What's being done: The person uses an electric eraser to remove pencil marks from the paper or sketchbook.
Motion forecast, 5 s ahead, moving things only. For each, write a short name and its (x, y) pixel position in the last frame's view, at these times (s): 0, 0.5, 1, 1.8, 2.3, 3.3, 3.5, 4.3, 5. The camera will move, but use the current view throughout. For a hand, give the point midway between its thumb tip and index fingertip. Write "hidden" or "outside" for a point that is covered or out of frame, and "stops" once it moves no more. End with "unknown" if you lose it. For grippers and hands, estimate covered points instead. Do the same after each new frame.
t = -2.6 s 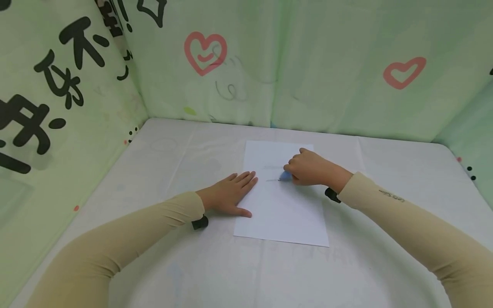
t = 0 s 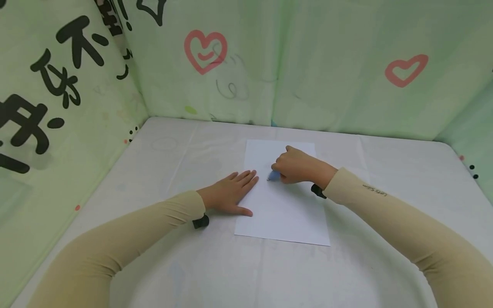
blue electric eraser: (274, 175) (276, 174) (276, 174) (288, 173) (275, 175) (275, 176) (274, 176) (277, 176) (278, 174)
right hand: (287, 172) (288, 172) (289, 172) (301, 172) (288, 173) stops

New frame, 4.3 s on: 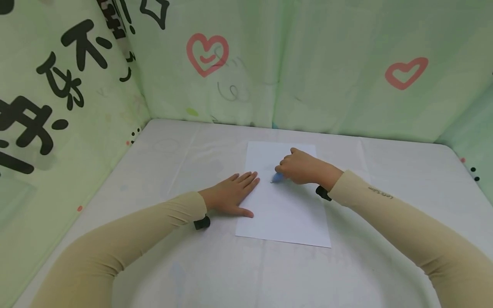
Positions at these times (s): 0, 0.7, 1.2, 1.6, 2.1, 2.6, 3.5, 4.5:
blue electric eraser: (278, 177) (279, 175) (285, 173) (278, 174) (281, 177) (279, 176) (299, 176) (321, 163)
right hand: (289, 175) (292, 175) (297, 173) (290, 173) (292, 174) (290, 174) (311, 174) (327, 168)

